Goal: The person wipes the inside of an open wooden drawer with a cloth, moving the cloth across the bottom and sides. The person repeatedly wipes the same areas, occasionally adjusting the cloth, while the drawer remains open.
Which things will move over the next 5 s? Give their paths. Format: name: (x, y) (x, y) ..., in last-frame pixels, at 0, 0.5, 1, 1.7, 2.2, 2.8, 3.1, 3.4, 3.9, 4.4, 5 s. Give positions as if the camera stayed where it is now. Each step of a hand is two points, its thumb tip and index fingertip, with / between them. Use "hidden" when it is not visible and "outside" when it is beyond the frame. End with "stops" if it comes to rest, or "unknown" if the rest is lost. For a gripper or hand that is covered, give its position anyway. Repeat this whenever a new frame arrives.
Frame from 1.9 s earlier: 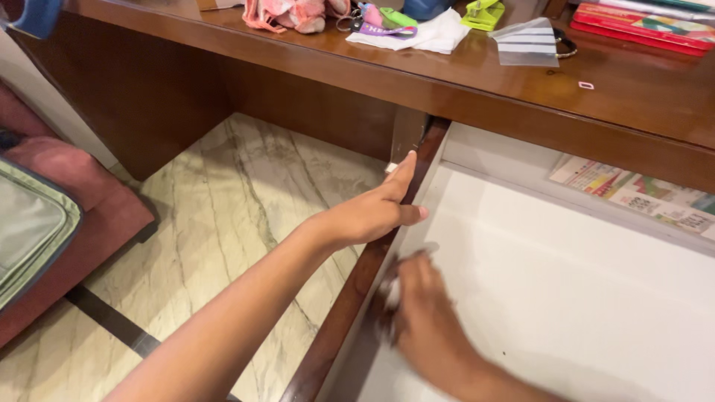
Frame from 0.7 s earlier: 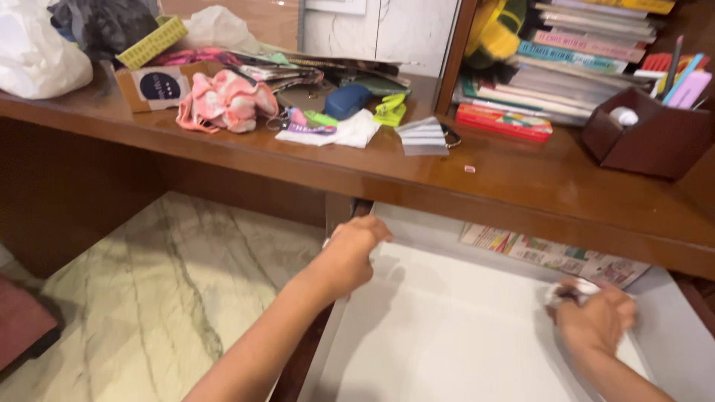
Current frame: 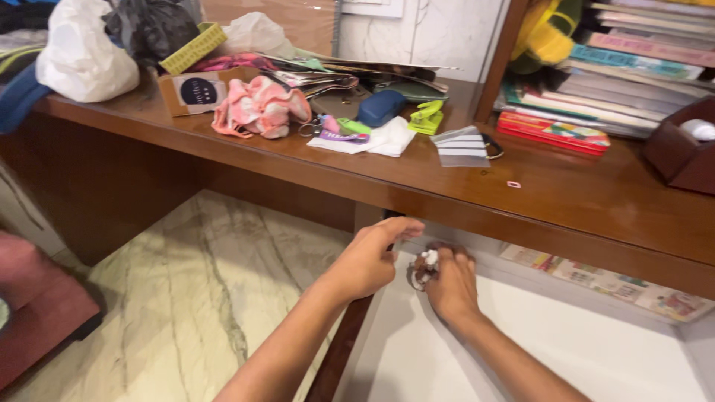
brown and white checked cloth: (426, 267) (419, 258) (418, 259) (437, 268) outside (465, 381) (542, 369) (574, 371) (495, 307) (607, 342) (635, 320)
left hand: (383, 260)/(417, 226) (397, 259)/(421, 225) (395, 264)/(425, 232) (396, 270)/(423, 236) (385, 273)/(422, 240) (394, 277)/(416, 267) (396, 281)/(409, 275) (403, 287)/(416, 281) (441, 299)/(446, 289) (437, 305)/(440, 293) (434, 323)/(442, 301)
right hand: (427, 272)/(439, 249) (425, 271)/(409, 260) (413, 264)/(410, 255) (436, 269)/(426, 244) outside outside/(452, 371) (545, 383)/(522, 347) outside/(553, 363) (510, 323)/(488, 285) (615, 337)/(629, 327) (681, 361)/(662, 345)

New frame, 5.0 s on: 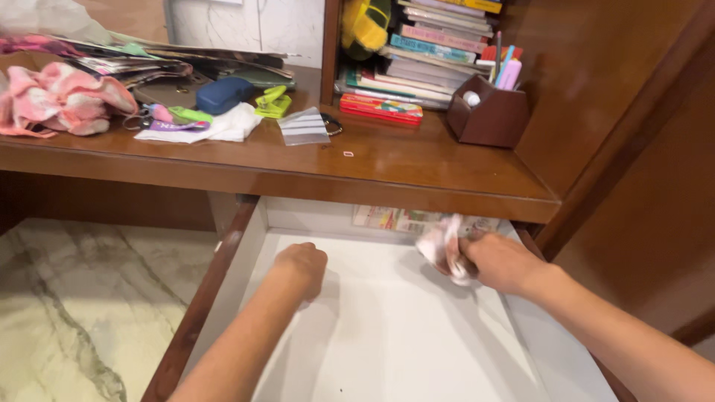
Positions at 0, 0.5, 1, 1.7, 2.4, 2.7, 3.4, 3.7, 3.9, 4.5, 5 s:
brown and white checked cloth: (449, 250) (445, 282) outside outside (402, 302) (376, 319) (358, 311) (283, 383) outside (355, 401) outside
left hand: (303, 297)/(310, 276) (303, 311)/(303, 282) (301, 311)/(297, 286) (286, 354)/(311, 331) (260, 322)/(282, 299) (245, 309)/(271, 294) (204, 340)/(259, 304) (200, 349)/(258, 304) (200, 350)/(258, 303) (205, 333)/(219, 265) (219, 339)/(195, 297)
right hand: (477, 271)/(467, 263) (460, 304)/(451, 301) outside outside (402, 348)/(382, 308) (416, 356)/(372, 340) (355, 307)/(353, 314) (294, 384)/(290, 370) outside outside/(341, 389) outside/(270, 384)

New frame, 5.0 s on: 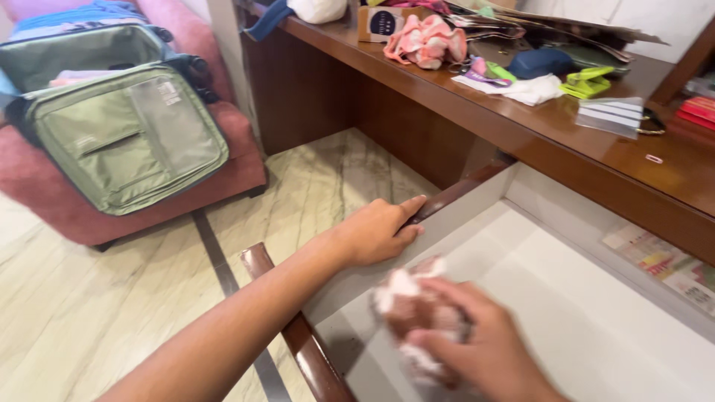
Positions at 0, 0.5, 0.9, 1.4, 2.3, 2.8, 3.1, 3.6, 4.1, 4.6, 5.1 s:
brown and white checked cloth: (419, 318) (357, 361) (402, 291) (339, 335) (320, 341) (411, 315) (526, 228) (625, 94) (593, 144) (615, 102) (676, 57)
left hand: (419, 228)/(420, 195) (425, 229)/(425, 195) (424, 228)/(424, 195) (418, 227)/(420, 195) (419, 227)/(426, 197) (422, 229)/(427, 198) (427, 221)/(433, 210) (501, 166)/(512, 141) (500, 150)/(517, 143) (498, 153)/(517, 137) (501, 158)/(517, 139)
right hand: (426, 344)/(430, 287) (371, 388)/(361, 380) (419, 299)/(405, 276) (352, 342)/(342, 306) (327, 351)/(317, 336) (404, 309)/(395, 302) (570, 210)/(528, 199) (630, 75)/(611, 78) (589, 142)/(575, 127) (635, 78)/(636, 77) outside

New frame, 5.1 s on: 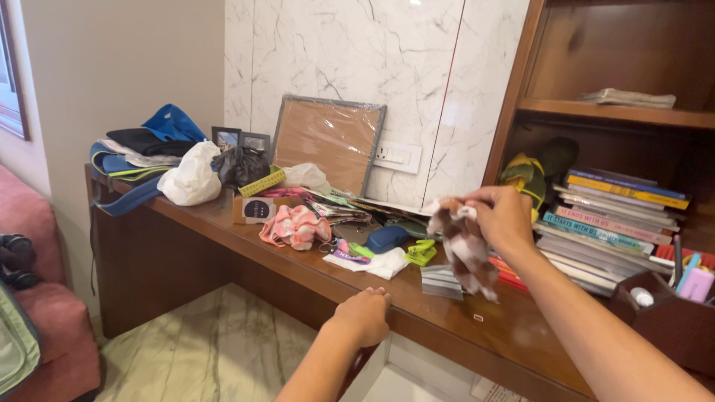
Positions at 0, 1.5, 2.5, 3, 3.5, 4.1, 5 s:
brown and white checked cloth: (464, 246) (441, 288) (380, 285) (298, 328) (356, 288) (384, 319) outside
left hand: (375, 323)/(385, 302) (316, 308)/(321, 307) (196, 352)/(223, 345) (263, 301)/(270, 306) (253, 335)/(252, 296) (274, 314)/(268, 297) (346, 382)/(357, 342)
right hand: (471, 202)/(466, 198) (435, 283)/(444, 266) (391, 258)/(392, 237) (307, 310)/(314, 289) (370, 261)/(369, 255) (405, 265)/(398, 251) (413, 401)/(397, 399)

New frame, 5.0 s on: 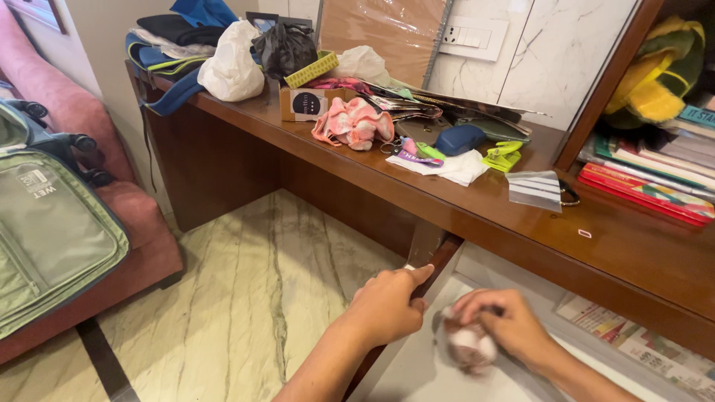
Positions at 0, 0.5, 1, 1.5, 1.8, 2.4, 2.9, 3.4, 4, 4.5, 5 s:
brown and white checked cloth: (468, 338) (458, 288) (489, 297) (434, 350) (440, 369) outside outside outside outside outside outside
left hand: (417, 307)/(426, 264) (418, 298)/(428, 259) (412, 303)/(426, 262) (414, 301)/(426, 262) (413, 298)/(425, 259) (414, 300)/(426, 259) (400, 318)/(422, 266) (393, 315)/(420, 264) (389, 325)/(417, 267) (400, 327)/(426, 272) (393, 334)/(420, 275)
right hand: (483, 324)/(464, 321) (461, 292)/(455, 276) (489, 286)/(475, 269) (441, 364)/(419, 343) (460, 362)/(439, 344) outside outside/(536, 401) outside/(678, 397) outside outside outside

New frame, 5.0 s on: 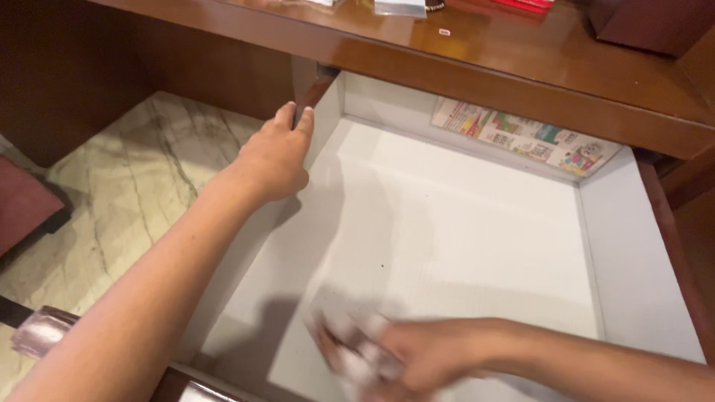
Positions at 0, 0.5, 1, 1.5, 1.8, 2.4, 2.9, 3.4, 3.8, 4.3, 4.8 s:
brown and white checked cloth: (357, 357) (497, 249) (323, 268) (327, 149) (263, 250) (328, 194) (363, 145) (301, 210) (331, 221) (277, 306) (270, 327)
left hand: (285, 173)/(302, 111) (278, 165)/(285, 115) (277, 161)/(279, 113) (259, 191)/(269, 137) (256, 197)/(268, 141) (262, 195)/(270, 137) (267, 196)/(275, 141) (264, 197)/(273, 140) (265, 195)/(270, 142) (265, 195)/(270, 139) (271, 195)/(276, 139)
right hand: outside (514, 243)/(511, 248) (346, 250)/(324, 245) (333, 187)/(318, 171) (299, 287)/(256, 280) (363, 207)/(348, 175) (384, 129)/(363, 119) (326, 214)/(299, 204) (380, 240)/(322, 222) (307, 305)/(278, 303) (298, 348)/(284, 352)

